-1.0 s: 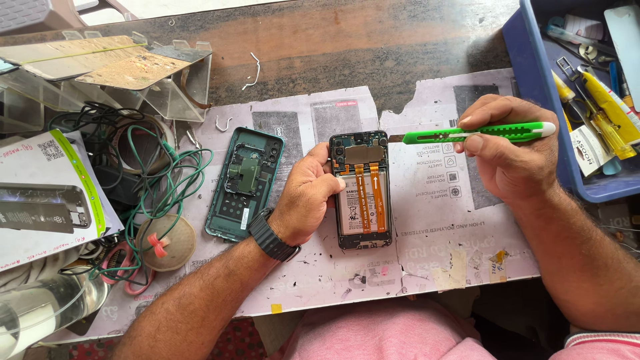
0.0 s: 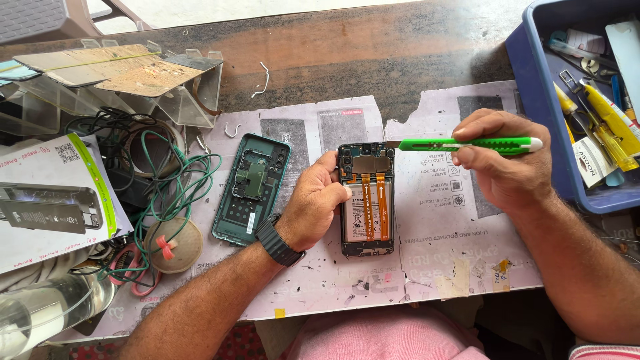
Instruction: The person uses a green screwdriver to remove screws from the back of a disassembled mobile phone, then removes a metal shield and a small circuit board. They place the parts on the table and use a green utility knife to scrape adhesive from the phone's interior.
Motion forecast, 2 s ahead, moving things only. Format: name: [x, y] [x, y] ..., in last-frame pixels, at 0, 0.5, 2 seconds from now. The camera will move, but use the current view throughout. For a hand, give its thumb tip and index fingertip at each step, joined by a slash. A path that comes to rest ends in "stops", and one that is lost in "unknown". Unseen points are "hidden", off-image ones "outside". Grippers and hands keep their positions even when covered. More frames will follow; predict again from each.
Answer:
green utility knife: [467, 145] [459, 150] [451, 161]
left hand: [348, 191]/[362, 165] [347, 191]/[362, 162] [362, 203]/[357, 162]
right hand: [464, 156]/[465, 142] [455, 162]/[456, 147] [428, 158]/[441, 146]

